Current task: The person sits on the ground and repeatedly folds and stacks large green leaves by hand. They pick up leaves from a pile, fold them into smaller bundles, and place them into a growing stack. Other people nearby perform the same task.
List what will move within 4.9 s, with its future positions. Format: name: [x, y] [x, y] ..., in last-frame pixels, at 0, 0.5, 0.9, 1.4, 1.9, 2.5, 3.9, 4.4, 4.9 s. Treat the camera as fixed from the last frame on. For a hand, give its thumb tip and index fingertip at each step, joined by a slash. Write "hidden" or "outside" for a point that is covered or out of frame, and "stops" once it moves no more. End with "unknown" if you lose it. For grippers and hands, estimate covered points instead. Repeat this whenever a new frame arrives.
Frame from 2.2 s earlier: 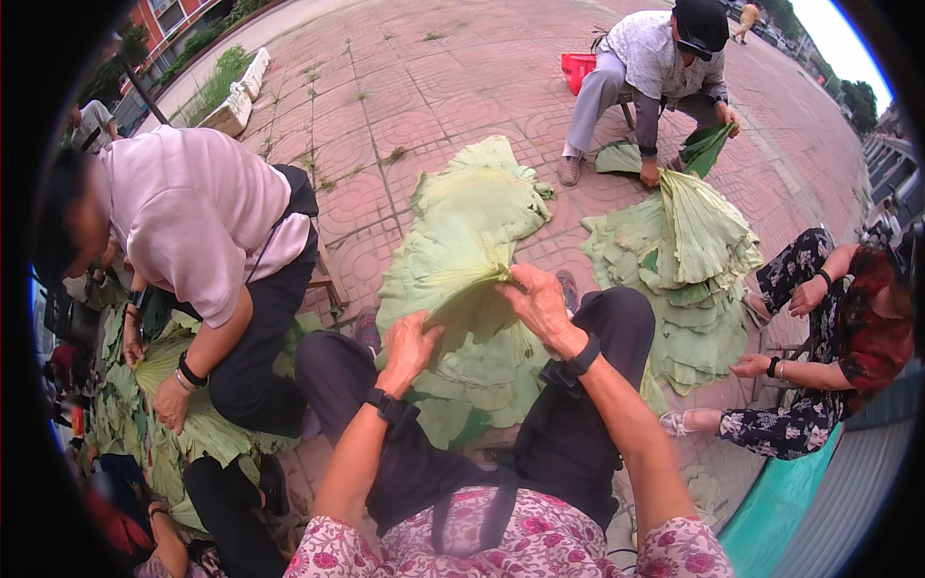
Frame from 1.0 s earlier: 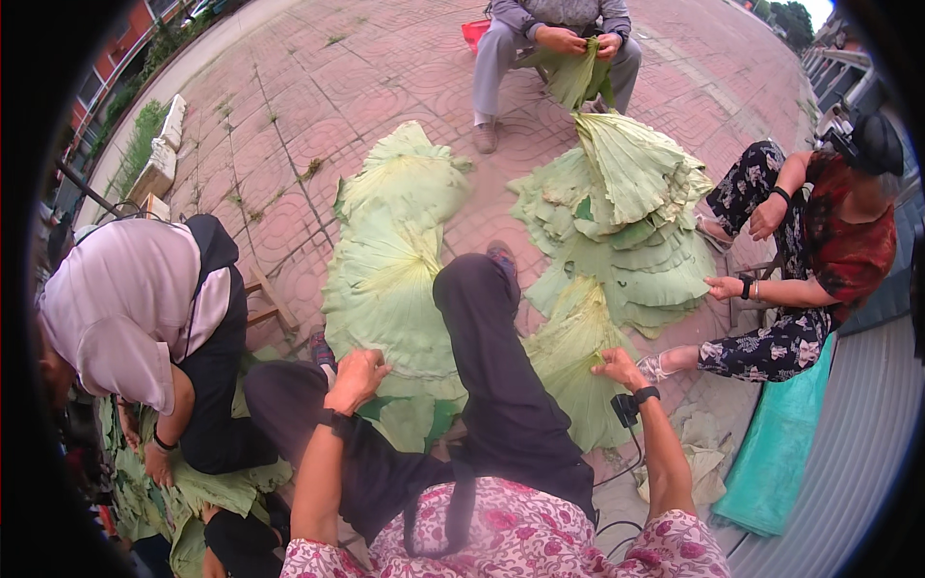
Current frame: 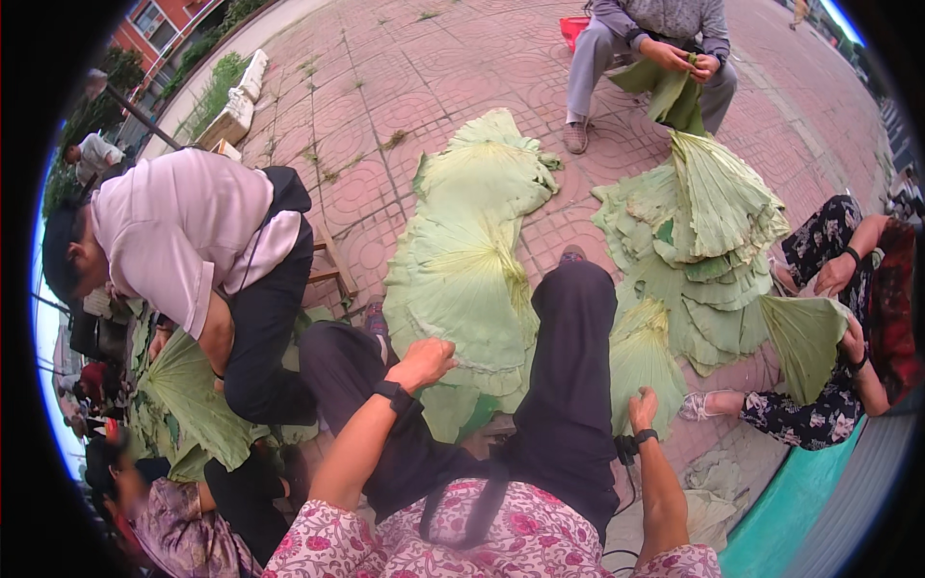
lotus leaf with dark green inner side: [460, 412] [460, 412] [460, 412] [446, 411] [404, 273] [440, 255] [423, 319] [434, 299] [422, 355]
left hand: [455, 365]/[443, 359] [400, 317]/[393, 320] [364, 318]/[362, 324] [356, 341]/[354, 345] [411, 339]/[390, 313] [422, 290]/[422, 301] [424, 297]/[422, 295] [438, 296]/[428, 296] [418, 310]/[412, 303]
right hand: [633, 397]/[641, 388] [623, 252]/[619, 240] [445, 375]/[445, 360] [462, 407]/[468, 398] [425, 246]/[419, 243] [502, 194]/[486, 195] [452, 288]/[454, 275] [469, 265]/[471, 255] [440, 304]/[445, 309]

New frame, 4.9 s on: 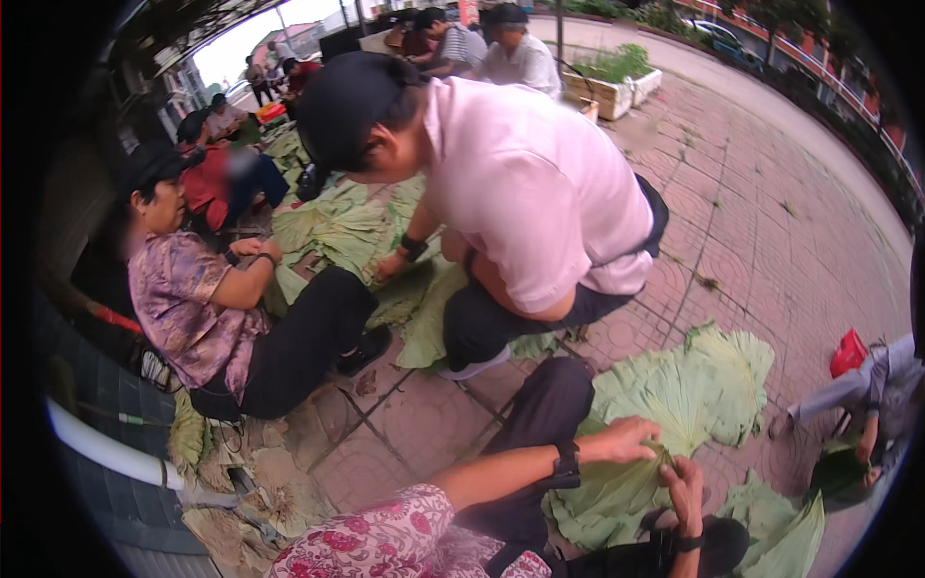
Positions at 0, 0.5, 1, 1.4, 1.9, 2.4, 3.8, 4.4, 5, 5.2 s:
lotus leaf with dark green inner side: [622, 488] [627, 487] [616, 504] [623, 483] [664, 468] [647, 482] [611, 505] [609, 507] [638, 488] [645, 486]
left hand: [651, 457]/[649, 443] [651, 458]/[648, 449] [648, 474]/[641, 468] [653, 450]/[647, 444] [651, 447]/[646, 439] [662, 473]/[667, 463] [649, 477]/[644, 470] [649, 465]/[645, 458] stops
right hand: [662, 470]/[658, 472] [655, 469]/[652, 468] [643, 482]/[648, 479] [655, 466]/[657, 465] [688, 470]/[698, 463] [657, 475]/[661, 471] [645, 486]/[654, 488] [652, 470]/[656, 478] [663, 474]/[667, 470] [673, 481]/[677, 474]

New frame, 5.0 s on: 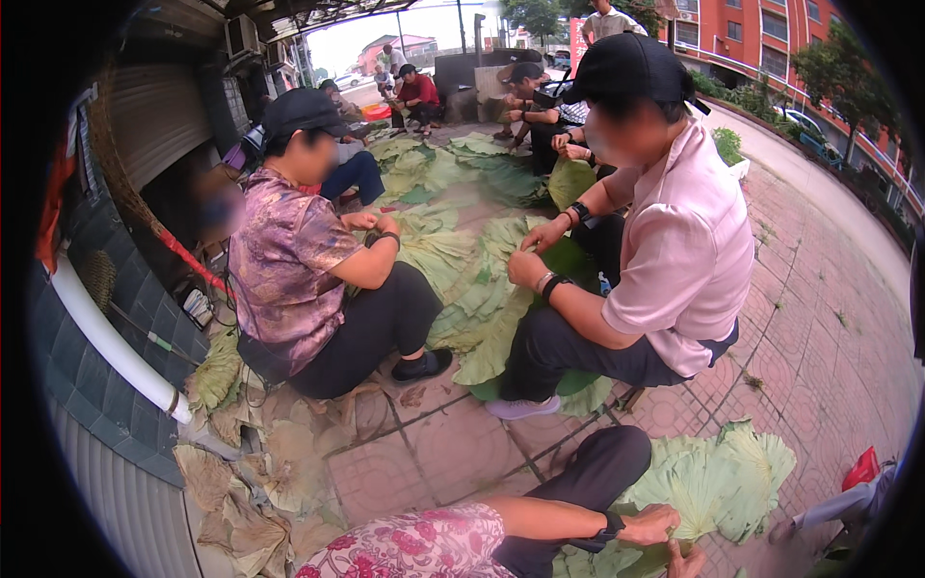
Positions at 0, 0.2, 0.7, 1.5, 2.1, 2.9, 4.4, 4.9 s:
lotus leaf with dark green inner side: [646, 558] [653, 557] [655, 558] [676, 554] [675, 558] [610, 549] [631, 562] [635, 562]
left hand: [662, 538]/[669, 527] [658, 538]/[665, 525] [662, 519]/[664, 509] [645, 462]/[645, 452] [633, 445]/[629, 443] [652, 522]/[664, 511] [690, 537]/[668, 542] [682, 543]/[669, 538]
right hand: [676, 547]/[679, 545] [682, 556]/[686, 552] outside/[696, 570] outside outside [638, 554]/[644, 544] [673, 552]/[675, 549] [677, 547]/[680, 546]

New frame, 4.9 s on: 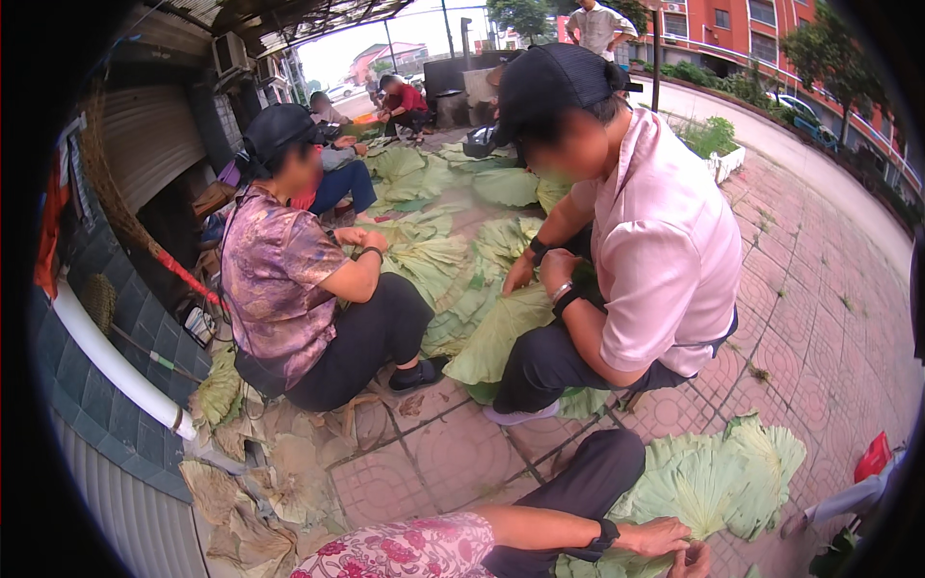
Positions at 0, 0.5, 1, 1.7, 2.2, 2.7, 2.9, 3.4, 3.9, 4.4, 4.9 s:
lotus leaf with dark green inner side: [639, 565] [631, 560] [661, 556] [710, 550] outside outside outside outside outside outside hidden
left hand: [686, 545]/[673, 541] [676, 550]/[671, 541] [665, 547]/[678, 528] [674, 523]/[670, 516] [670, 523]/[665, 513] [685, 528]/[684, 515] [673, 528]/[666, 520] [665, 534]/[661, 525] [649, 531]/[646, 522] [642, 544]/[638, 533] [648, 530]/[644, 521]
right hand: [681, 550]/[684, 548] [670, 553]/[680, 543] [682, 576]/[696, 558] outside/[727, 574] unknown

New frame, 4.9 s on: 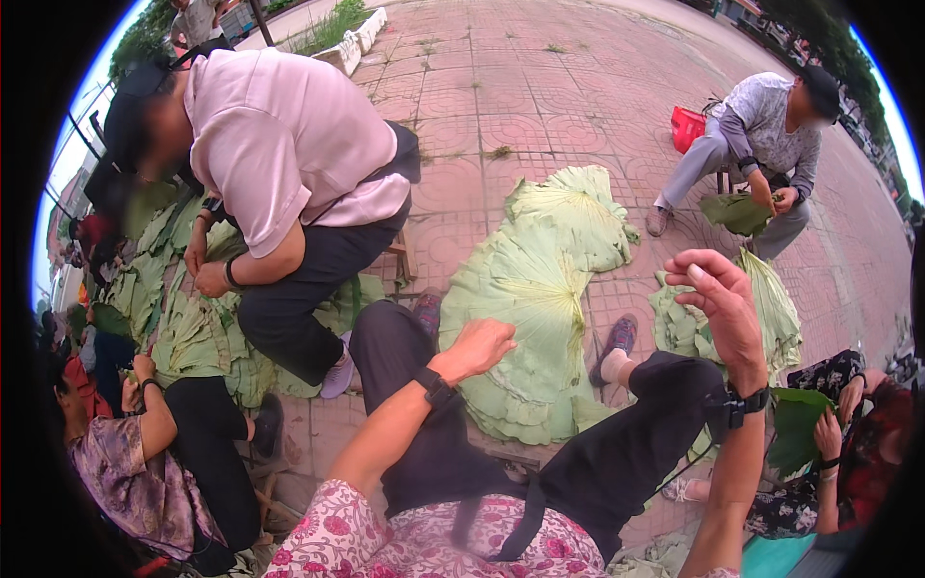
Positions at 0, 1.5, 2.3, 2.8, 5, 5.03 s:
large green lotus leaf: [520, 329] hidden hidden hidden [542, 373] [541, 374]
left hand: [514, 346]/[501, 342] [527, 361]/[532, 353] [521, 365]/[528, 349] [535, 345]/[540, 330] [565, 346]/[558, 340] [565, 347]/[557, 340]
right hand: [697, 269]/[680, 260] [565, 313]/[577, 307] [555, 316]/[566, 310] [567, 302]/[562, 299] [569, 358]/[561, 344] [570, 359]/[561, 345]

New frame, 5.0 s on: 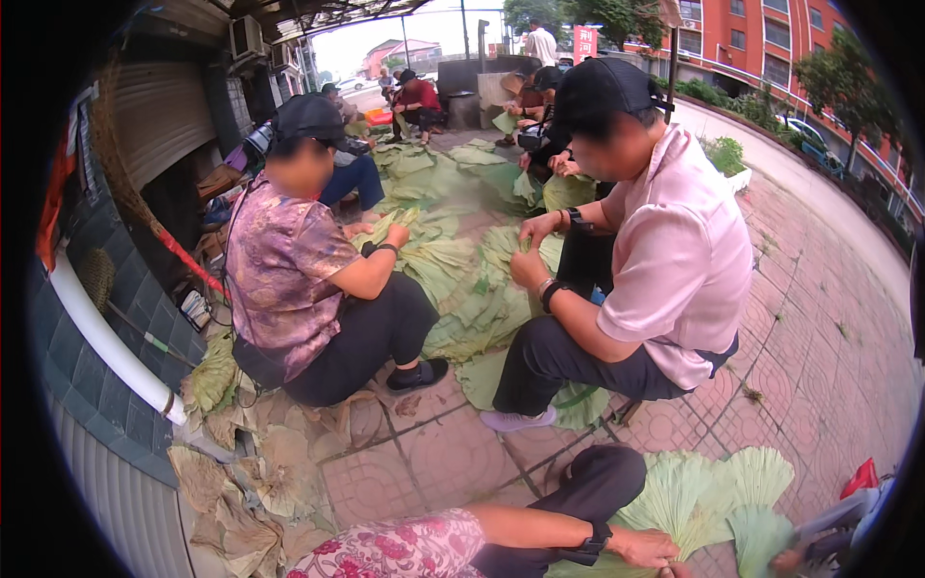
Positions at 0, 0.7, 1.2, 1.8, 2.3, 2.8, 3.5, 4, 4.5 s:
left hand: [660, 567]/[660, 558] [661, 562]/[657, 548] [661, 557]/[657, 544] [661, 547]/[664, 535] [644, 557]/[645, 551] [646, 571]/[649, 557] [629, 567]/[634, 557] [639, 573]/[641, 562] [650, 572]/[650, 559]
right hand: [656, 577]/[659, 563] [659, 566]/[658, 557] [661, 560]/[665, 551] [661, 554]/[669, 547] [650, 558]/[653, 554] [655, 570]/[653, 565] [642, 573]/[646, 569] outside/[651, 573] outside/[668, 577]

